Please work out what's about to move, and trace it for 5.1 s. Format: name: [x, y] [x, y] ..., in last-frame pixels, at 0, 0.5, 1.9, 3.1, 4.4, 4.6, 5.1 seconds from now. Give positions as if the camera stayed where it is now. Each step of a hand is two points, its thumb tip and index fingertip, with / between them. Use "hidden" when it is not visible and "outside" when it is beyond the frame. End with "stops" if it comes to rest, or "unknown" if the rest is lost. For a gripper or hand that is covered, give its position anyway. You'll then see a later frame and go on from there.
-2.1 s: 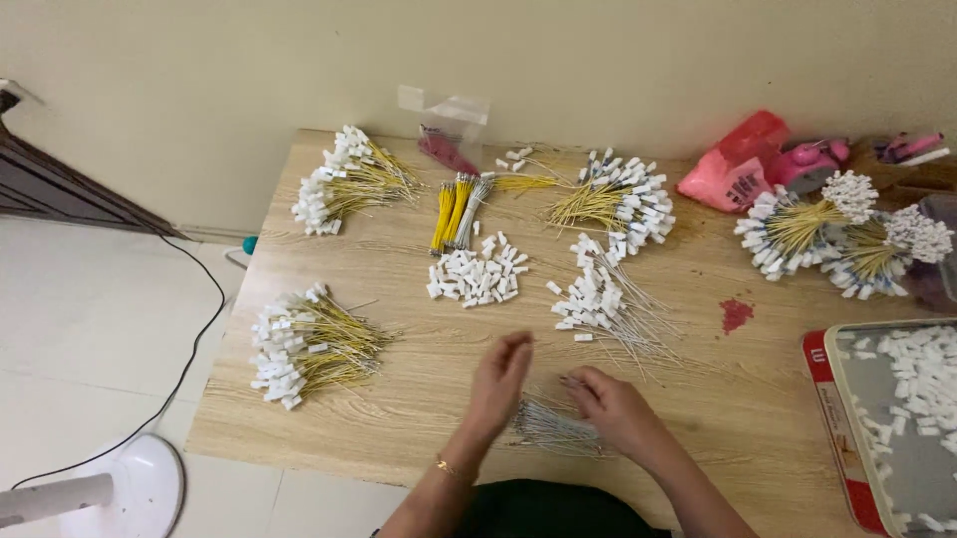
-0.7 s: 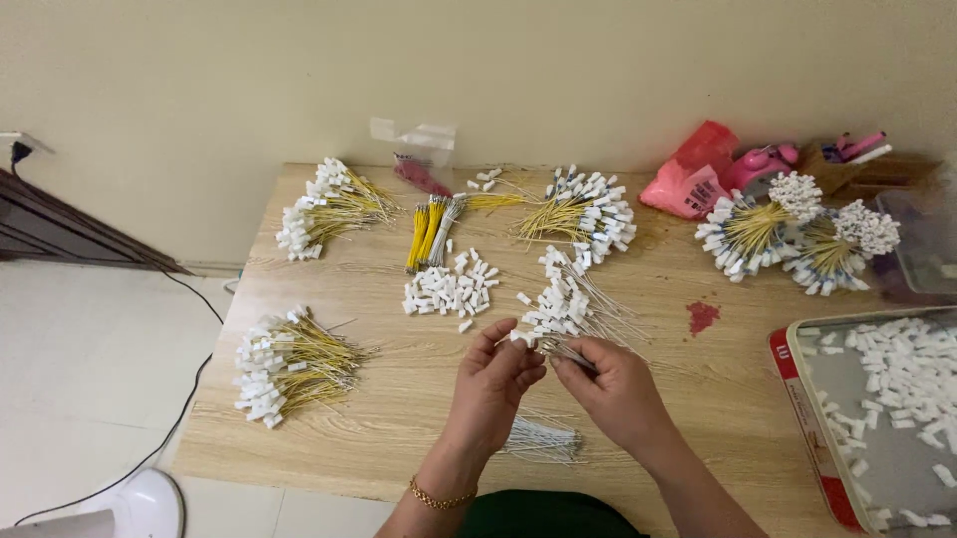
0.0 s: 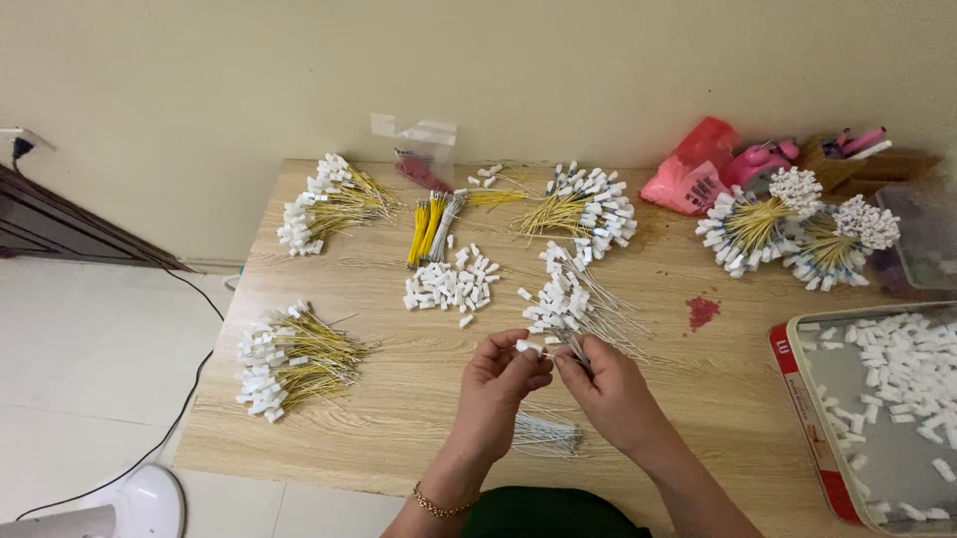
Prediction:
left hand: [529, 353]/[528, 336] [533, 354]/[531, 344] [526, 351]/[533, 350] [525, 355]/[535, 345] [468, 315]/[464, 308] [489, 314]/[486, 305] [524, 337]/[532, 329]
right hand: [560, 361]/[564, 358] [550, 362]/[552, 353] [549, 362]/[545, 354] [555, 364]/[554, 350] [567, 346]/[566, 343] [567, 346]/[560, 342] [555, 355]/[551, 359]

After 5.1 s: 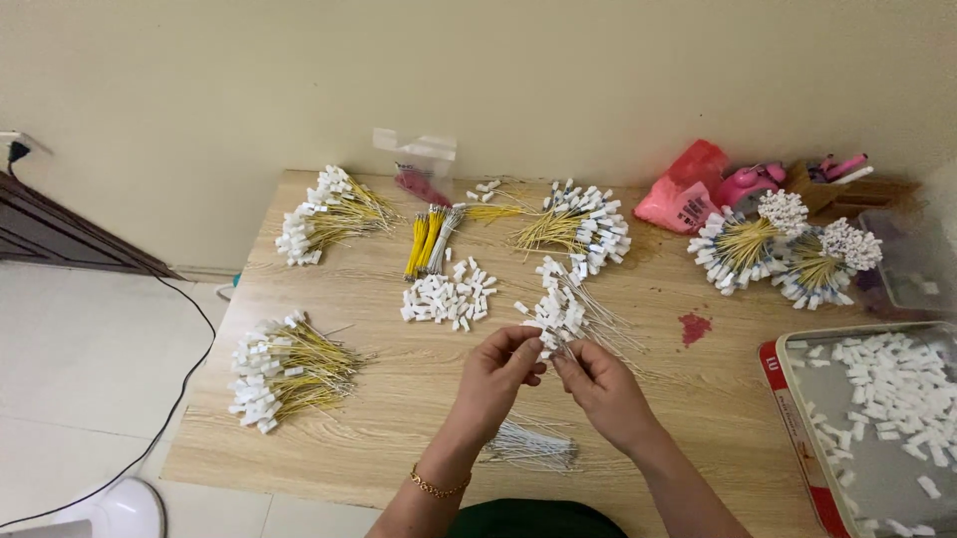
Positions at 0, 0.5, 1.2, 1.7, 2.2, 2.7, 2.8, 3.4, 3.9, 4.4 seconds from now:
white plastic connector: [544, 339] [533, 341] [539, 344] [537, 351] [536, 351] [530, 364] [530, 364] [530, 364] hidden hidden
white plastic connector: hidden hidden hidden hidden hidden hidden hidden [501, 335] [522, 334] [534, 346]
left hand: [532, 342]/[539, 335] [529, 345]/[535, 331] [530, 345]/[533, 337] [537, 351]/[541, 347] [537, 350]/[540, 348] [486, 341]/[469, 330] [472, 333]/[458, 328] [503, 343]/[504, 328] [511, 337]/[516, 325] [523, 345]/[527, 329]

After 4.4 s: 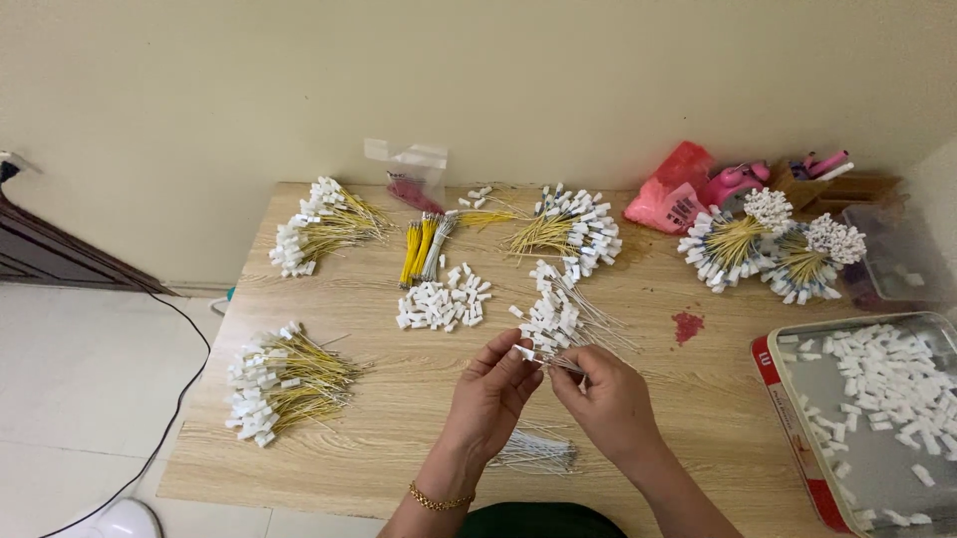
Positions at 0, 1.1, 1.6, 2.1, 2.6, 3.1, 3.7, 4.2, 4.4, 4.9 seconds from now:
white plastic connector: [523, 353] [534, 359] [519, 376] [519, 376] hidden hidden hidden hidden hidden hidden
left hand: [513, 352]/[517, 336] [526, 360]/[528, 351] [468, 345]/[462, 338] [499, 354]/[495, 348] [526, 363]/[530, 362] [525, 356]/[534, 360] [525, 358]/[529, 358] [514, 358]/[512, 344] [518, 360]/[518, 346] [519, 359]/[518, 350]
right hand: [553, 373]/[561, 364] [546, 373]/[552, 362] [562, 367]/[556, 357] [553, 360]/[547, 358] [544, 376]/[545, 377] [549, 364]/[546, 359] [547, 366]/[543, 360] [554, 367]/[552, 368] stops

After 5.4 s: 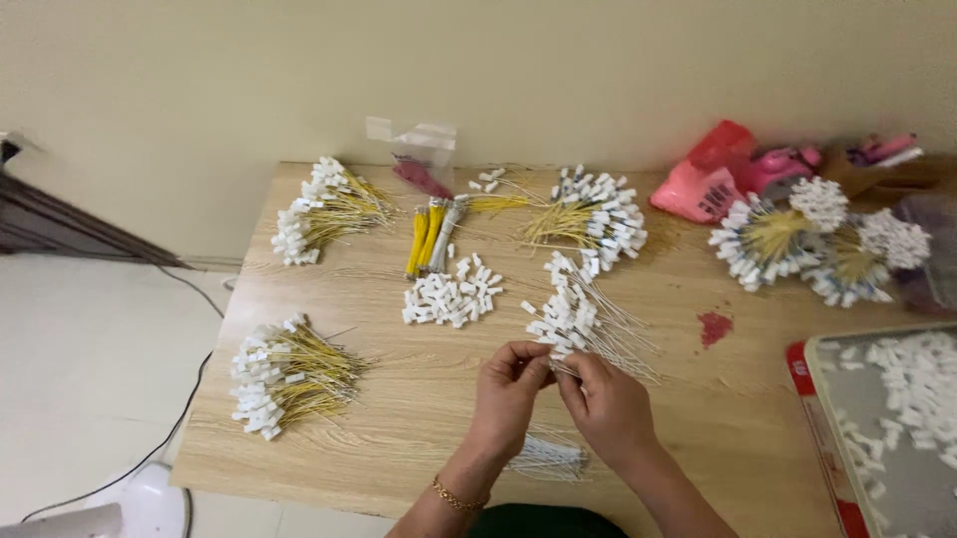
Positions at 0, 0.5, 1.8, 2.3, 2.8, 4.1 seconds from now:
bunch of grey wires: [568, 371] [567, 367] [583, 367] [601, 353] [587, 363] [591, 377]
pile of white connectors: [452, 293] [440, 285] [419, 327] [428, 339] stops
white plastic connector: [550, 359] [531, 370] [531, 370] [531, 370] hidden hidden
white plastic connector: hidden hidden [477, 269] [508, 302] [554, 351] [545, 371]
left hand: [545, 358]/[548, 352] [484, 284]/[476, 264] [474, 316]/[468, 301] [471, 284]/[467, 273] [546, 359]/[552, 345] [533, 374]/[543, 360]
right hand: [558, 379]/[565, 365] [568, 371]/[570, 361] [580, 377]/[581, 373] [592, 359]/[586, 356] [571, 371]/[571, 368] [581, 388]/[579, 371]

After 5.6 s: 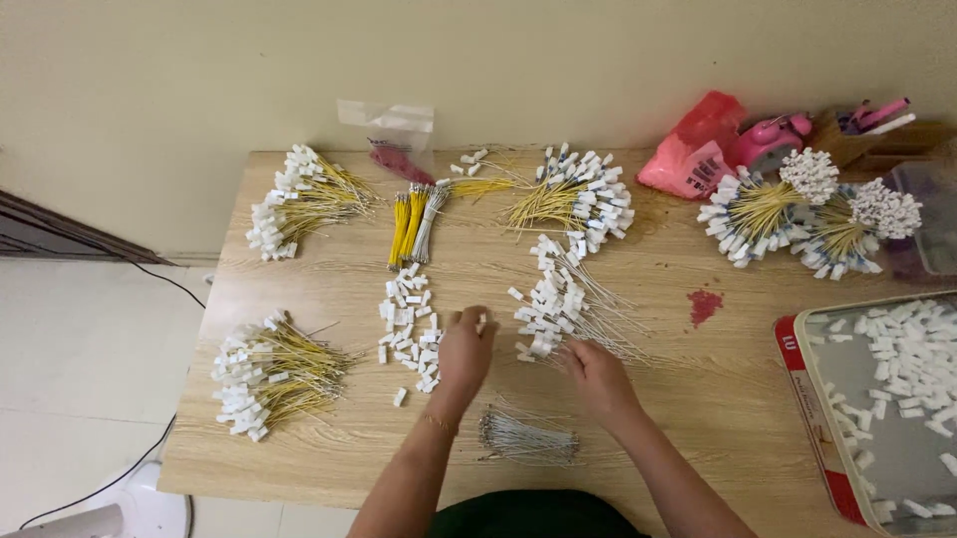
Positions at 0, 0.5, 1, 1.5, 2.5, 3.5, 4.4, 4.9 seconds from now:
white plastic connector: [481, 321] [506, 331] [542, 346] [528, 350] [538, 355] [515, 359] hidden hidden
white plastic connector: hidden hidden [446, 385] [446, 385] [446, 385] [480, 317] [530, 340] [533, 343]
left hand: [497, 325]/[487, 315] [484, 313]/[477, 306] [534, 346]/[544, 341] [527, 354]/[533, 339] [544, 356]/[550, 349] [484, 324]/[476, 309] [518, 335]/[527, 317] [519, 339]/[528, 323]
right hand: [563, 357]/[565, 353] [576, 343]/[573, 332] [558, 357]/[557, 353] [563, 360]/[559, 354] [561, 368]/[564, 355] [567, 347]/[565, 333] [559, 366]/[560, 363] [560, 367]/[559, 363]

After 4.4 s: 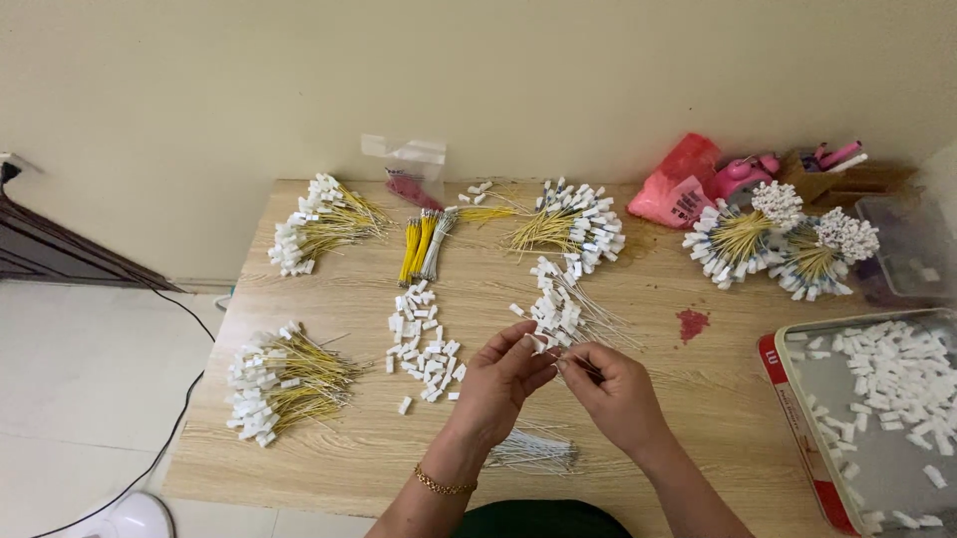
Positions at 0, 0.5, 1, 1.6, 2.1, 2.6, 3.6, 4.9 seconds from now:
white plastic connector: [537, 342] [539, 346] [542, 351] [546, 359] [522, 370] [522, 370] hidden hidden
white plastic connector: hidden hidden hidden hidden hidden hidden [513, 352] [541, 362]
left hand: [525, 340]/[532, 326] [526, 343]/[534, 331] [534, 353]/[540, 340] [536, 359]/[538, 352] [463, 370]/[459, 359] [458, 376]/[456, 370] [503, 352]/[509, 336] [522, 353]/[527, 355]

